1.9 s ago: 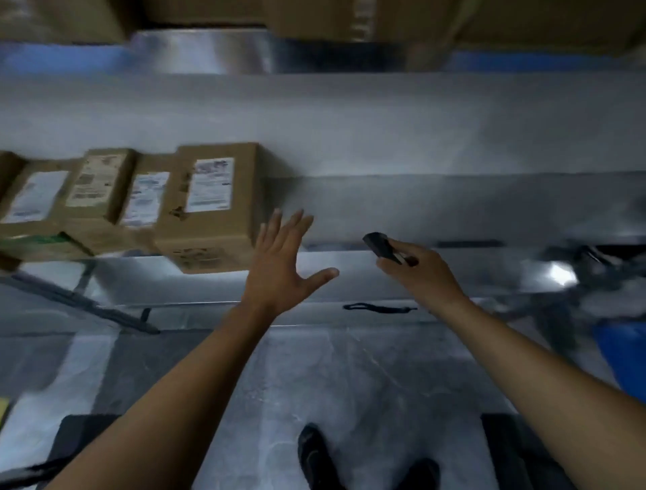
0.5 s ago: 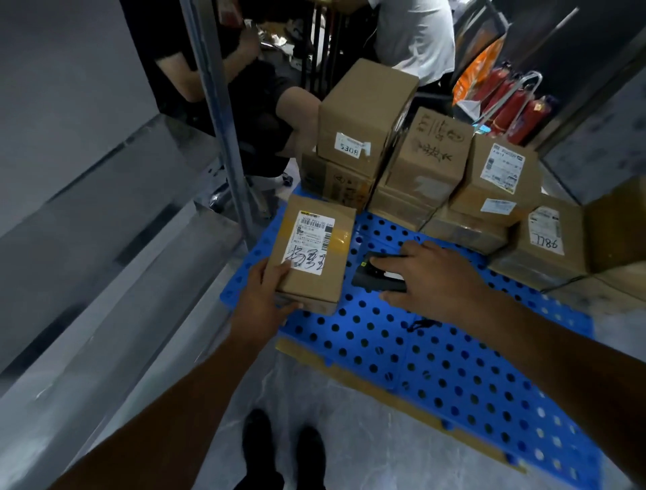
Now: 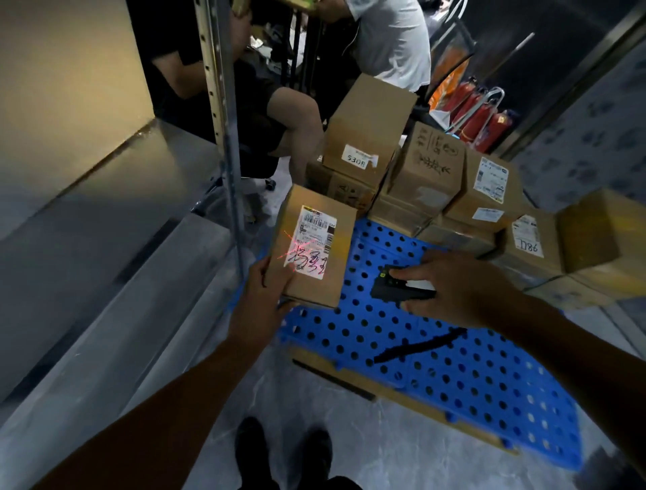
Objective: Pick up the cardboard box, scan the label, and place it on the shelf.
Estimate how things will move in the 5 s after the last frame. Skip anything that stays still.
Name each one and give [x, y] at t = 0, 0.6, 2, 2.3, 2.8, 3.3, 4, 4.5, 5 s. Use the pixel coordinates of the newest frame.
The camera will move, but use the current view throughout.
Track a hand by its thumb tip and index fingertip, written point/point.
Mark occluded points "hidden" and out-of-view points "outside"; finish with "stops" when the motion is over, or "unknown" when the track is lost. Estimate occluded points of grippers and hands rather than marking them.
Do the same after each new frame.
black handheld barcode scanner: [400, 287] [401, 301] outside outside outside [484, 349] outside outside outside
small cardboard box with yellow tape: [313, 245] [278, 255] outside hidden outside stops
cardboard box with wide yellow tape: [604, 238] [604, 238] [604, 238] [604, 238] [604, 238] [604, 238] [604, 238] [595, 244] [577, 314]
left hand: [296, 298]/[286, 261] [268, 332]/[257, 288] unknown
right hand: [399, 300]/[387, 262] [403, 317]/[384, 279] outside outside outside [483, 372]/[484, 319] outside outside outside

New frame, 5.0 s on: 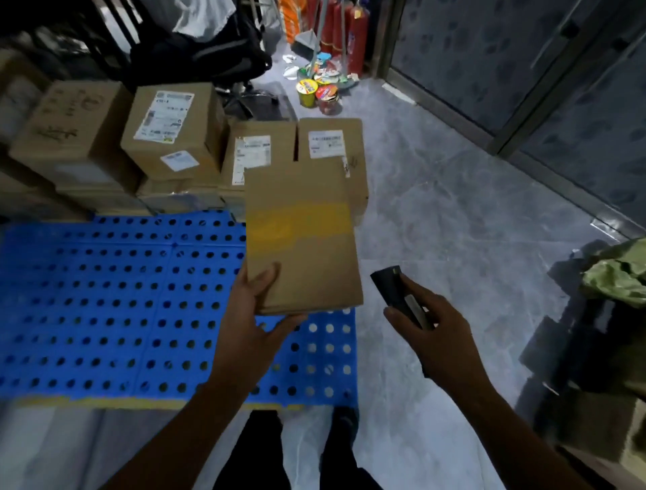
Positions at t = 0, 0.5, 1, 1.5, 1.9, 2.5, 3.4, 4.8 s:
black handheld barcode scanner: [400, 295] [360, 362] [318, 371] [251, 374] [196, 364] [198, 392] outside outside
cardboard box with wide yellow tape: [301, 235] [284, 318] [194, 325] [181, 321] [179, 312] [135, 325] hidden outside
left hand: [301, 316]/[274, 264] [299, 392]/[266, 333] [222, 395]/[173, 324] [175, 400]/[132, 340] [185, 379]/[141, 340] [147, 413]/[84, 381] unknown
right hand: [390, 313]/[405, 276] [352, 380]/[360, 344] [304, 392]/[318, 348] [240, 397]/[257, 346] [187, 388]/[193, 332] [201, 412]/[184, 358] outside outside

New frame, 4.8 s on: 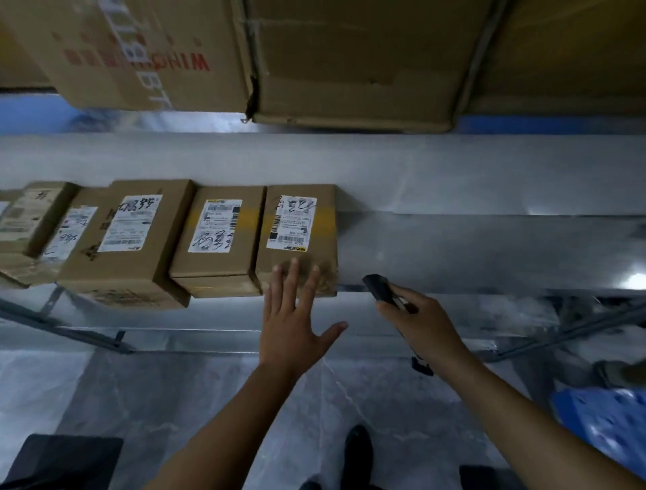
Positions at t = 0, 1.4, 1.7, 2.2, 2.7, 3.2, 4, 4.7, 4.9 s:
black handheld barcode scanner: [387, 293] hidden hidden hidden hidden hidden hidden outside outside
cardboard box with wide yellow tape: [298, 237] hidden hidden hidden hidden hidden hidden [311, 276] [311, 276]

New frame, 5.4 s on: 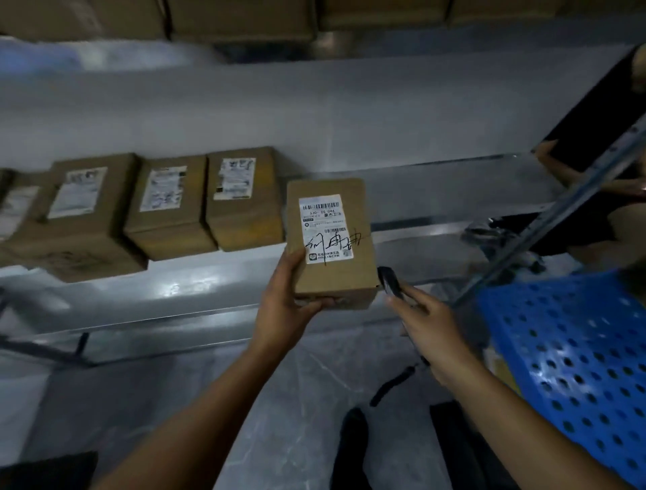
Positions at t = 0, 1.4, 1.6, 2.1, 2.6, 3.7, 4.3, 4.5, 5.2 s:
black handheld barcode scanner: [395, 287] [616, 335] outside outside outside outside outside outside outside
cardboard box with handwritten characters on label: [331, 241] [306, 194] stops
left hand: [328, 302]/[303, 249] [531, 298]/[516, 232] outside outside outside [615, 418]/[638, 362] [618, 381]/[629, 321] [593, 373]/[603, 309] [615, 367]/[629, 319]
right hand: [389, 293]/[392, 276] [604, 332]/[621, 323] outside outside outside outside outside outside outside

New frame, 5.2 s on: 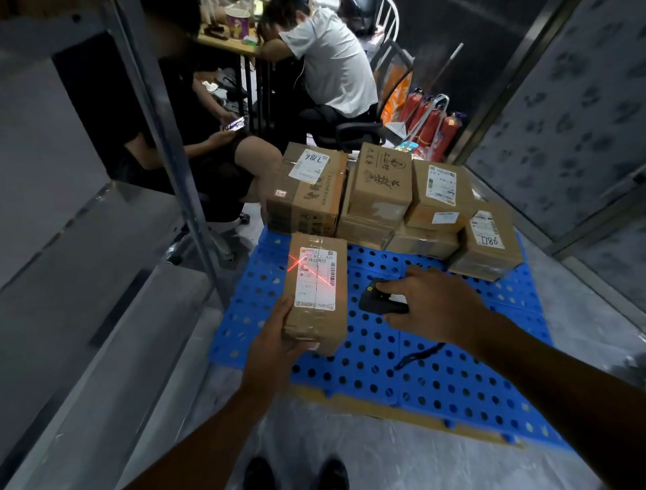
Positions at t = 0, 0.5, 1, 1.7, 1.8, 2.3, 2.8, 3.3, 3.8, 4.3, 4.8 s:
black handheld barcode scanner: [383, 300] [394, 305] [341, 275] [106, 394] [83, 414] outside [147, 336] [391, 249] [380, 227] [356, 215] [361, 219]
plain cardboard box with small end sticker: [316, 292] [317, 289] [276, 260] outside outside outside outside stops
printed cardboard box with orange tape, marked 7786: [307, 188] [307, 188] [307, 188] [307, 188] [307, 188] [307, 188] [307, 188] [307, 188] [307, 188] [306, 183] [306, 205]
left hand: [319, 341]/[293, 297] [317, 343]/[289, 296] [289, 316]/[246, 279] outside outside [64, 467]/outside [74, 434]/outside [328, 293]/[272, 259] [331, 227]/[310, 194] [313, 239]/[307, 203] [311, 264]/[288, 219]
right hand: [383, 313]/[374, 277] [394, 316]/[388, 280] [338, 278]/[341, 264] [119, 402]/[94, 396] [91, 423]/[67, 416] outside [142, 352]/[132, 322] [385, 259]/[381, 235] [373, 230]/[378, 216] [349, 216]/[358, 204] [354, 220]/[361, 210]

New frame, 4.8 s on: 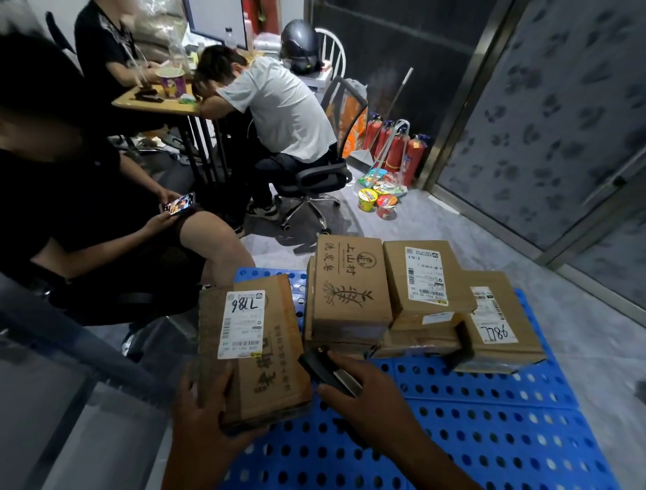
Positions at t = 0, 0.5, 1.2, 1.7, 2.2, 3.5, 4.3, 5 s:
black handheld barcode scanner: [328, 372] [364, 393] outside outside outside outside [436, 382] [514, 477]
printed cardboard box with orange tape, marked 7786: [252, 349] [259, 371] [310, 482] outside outside outside hidden hidden
cardboard box with black calligraphy and round logo: [350, 286] [350, 286] [350, 286] [350, 286] [350, 286] [350, 286] [348, 285] [374, 401]
left hand: [270, 440]/[232, 369] [277, 463]/[234, 390] outside outside outside outside [357, 339]/[332, 282] outside/[387, 446]
right hand: [317, 385]/[327, 348] [355, 408]/[357, 363] outside/[384, 460] outside outside outside [429, 395]/[435, 357] outside/[508, 444]

